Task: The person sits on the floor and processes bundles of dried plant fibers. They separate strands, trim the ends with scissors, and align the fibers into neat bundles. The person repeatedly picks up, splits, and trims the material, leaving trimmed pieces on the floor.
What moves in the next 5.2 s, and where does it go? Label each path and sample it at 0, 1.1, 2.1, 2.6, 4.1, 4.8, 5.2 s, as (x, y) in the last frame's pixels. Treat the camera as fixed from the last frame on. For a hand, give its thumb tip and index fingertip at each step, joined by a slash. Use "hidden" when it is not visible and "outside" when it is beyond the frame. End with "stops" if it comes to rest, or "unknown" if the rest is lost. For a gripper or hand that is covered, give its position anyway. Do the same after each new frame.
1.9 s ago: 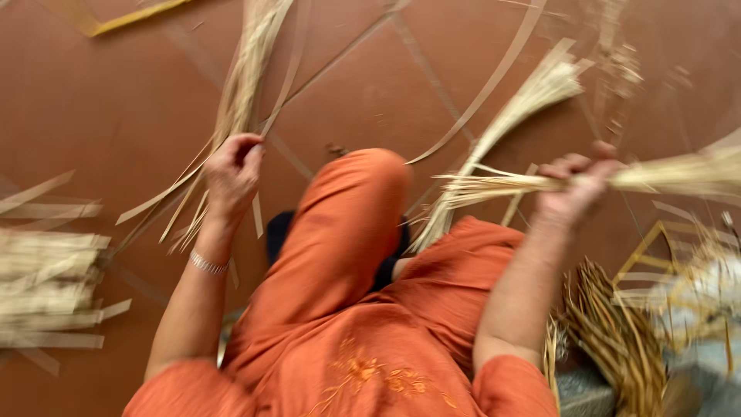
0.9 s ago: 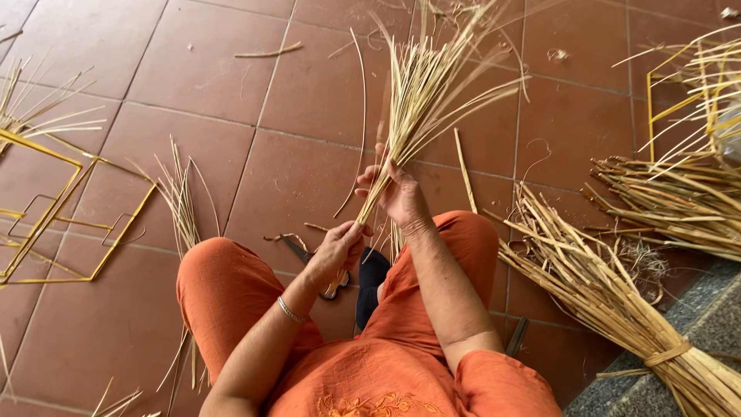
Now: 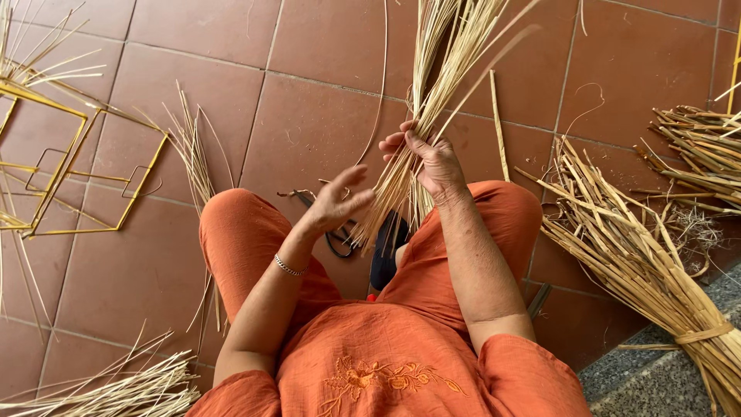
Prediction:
golden fiber bundle: (434, 116) (418, 127) (248, 110) (198, 147) (154, 111) (120, 71) (118, 79)
pale cream fiber bundle: (423, 64) (423, 64) (423, 64) (423, 64) (423, 64) (423, 64) (414, 100)
left hand: (372, 195)/(365, 170) (350, 163)/(355, 162) (268, 125)/(278, 137) (134, 107)/(138, 128) (136, 56)/(169, 46) (96, 56)/(137, 73) (87, 59)/(126, 71)
right hand: (412, 130)/(401, 128) (403, 131)/(391, 130) (295, 168)/(280, 152) (249, 185)/(248, 182) (368, 149)/(347, 137) (350, 161)/(365, 164) (391, 178)/(395, 181)

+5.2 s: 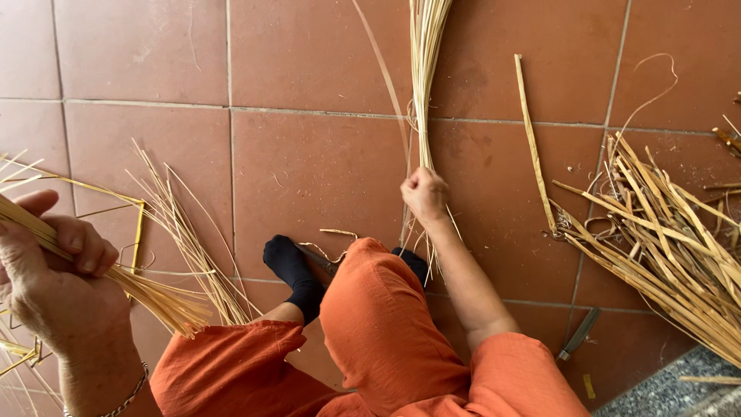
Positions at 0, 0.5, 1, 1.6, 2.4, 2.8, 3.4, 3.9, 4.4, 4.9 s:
golden fiber bundle: (46, 234) (58, 248) outside outside (5, 285) (70, 303) (47, 295) (58, 292) (133, 222) (110, 194)
pale cream fiber bundle: (421, 104) (431, 122) (339, 183) (386, 134) (412, 93) (375, 142) (320, 140) (277, 173) stops
short brown tying strip: (342, 241) (342, 241) (342, 241) (342, 241) (342, 241) (342, 241) (342, 241) (337, 233) (216, 299) outside
long single fiber strand: (383, 70) (396, 84) (262, 174) hidden hidden hidden hidden hidden hidden hidden
left hand: outside/(54, 216) (5, 244)/(59, 230) outside/(19, 271) outside/(8, 292) outside/(31, 283) (26, 277)/(50, 264) (12, 307)/(57, 285) (7, 299)/(83, 270) (186, 243)/(185, 229) (191, 266)/(193, 258)
right hand: (411, 180)/(416, 183) (435, 177)/(446, 171) (441, 237)/(440, 219) (456, 146)/(453, 124) (466, 112)/(469, 92) (459, 191)/(454, 170) (400, 171)/(393, 155) (355, 196)/(359, 193) (285, 182)/(280, 169) (220, 272)/(210, 252)

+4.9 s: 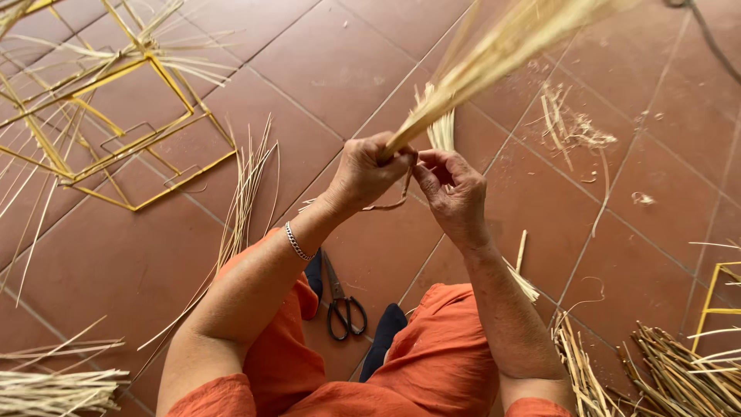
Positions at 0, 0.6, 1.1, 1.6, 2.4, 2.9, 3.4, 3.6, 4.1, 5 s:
golden fiber bundle: (434, 107) (494, 151) (389, 70) (216, 60) (380, 95) (465, 139) (434, 145) (448, 186) (411, 222) (442, 202)
short brown tying strip: (403, 195) (433, 185) (437, 154) (439, 152) (400, 164) (433, 167) (458, 189) (468, 198) (451, 235) (462, 198)
left hand: (411, 155)/(408, 154) (429, 181)/(422, 180) (383, 120)/(385, 129) (241, 73)/(245, 78) (383, 127)/(382, 133) (410, 154)/(417, 158) (400, 156)/(400, 149) (398, 183)/(394, 178) (384, 212)/(392, 209) (424, 201)/(416, 197)
right hand: (417, 167)/(420, 157) (436, 176)/(432, 174) (498, 162)/(492, 159) (651, 218)/(647, 213) (404, 199)/(405, 171) (439, 176)/(434, 173) (425, 191)/(423, 182) (429, 178)/(429, 173) (405, 187)/(418, 173) (445, 190)/(450, 186)

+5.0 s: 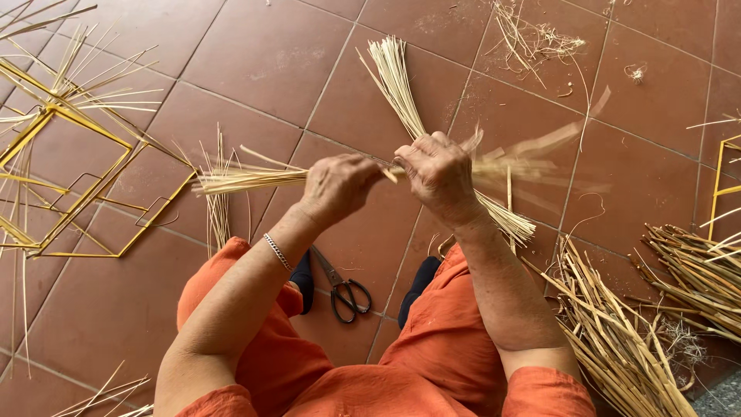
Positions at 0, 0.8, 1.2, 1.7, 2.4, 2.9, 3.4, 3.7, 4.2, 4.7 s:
golden fiber bundle: (399, 171) (392, 114) (410, 123) (384, 117) (370, 116) (382, 99) (374, 110) (383, 105) (382, 89) (423, 93)
short brown tying strip: (389, 174) (357, 144) (368, 160) (351, 158) (341, 155) (347, 148) (352, 157) (349, 157) (363, 164) (399, 146)
left hand: (382, 175)/(374, 173) (357, 146)/(368, 147) (372, 168)/(367, 152) (366, 160)/(370, 154) (349, 155)/(352, 158) (331, 139)/(332, 122) (339, 154)/(335, 154) (330, 157)/(333, 161) (360, 173)/(353, 165) (390, 151)/(379, 139)
right hand: (397, 159)/(401, 154) (372, 176)/(377, 150) (371, 170)/(375, 176) (370, 159)/(368, 143) (359, 166)/(361, 160) (363, 153)/(367, 148) (358, 163)/(362, 153) (362, 156)/(362, 146) (368, 143)/(370, 136) (404, 136)/(403, 132)

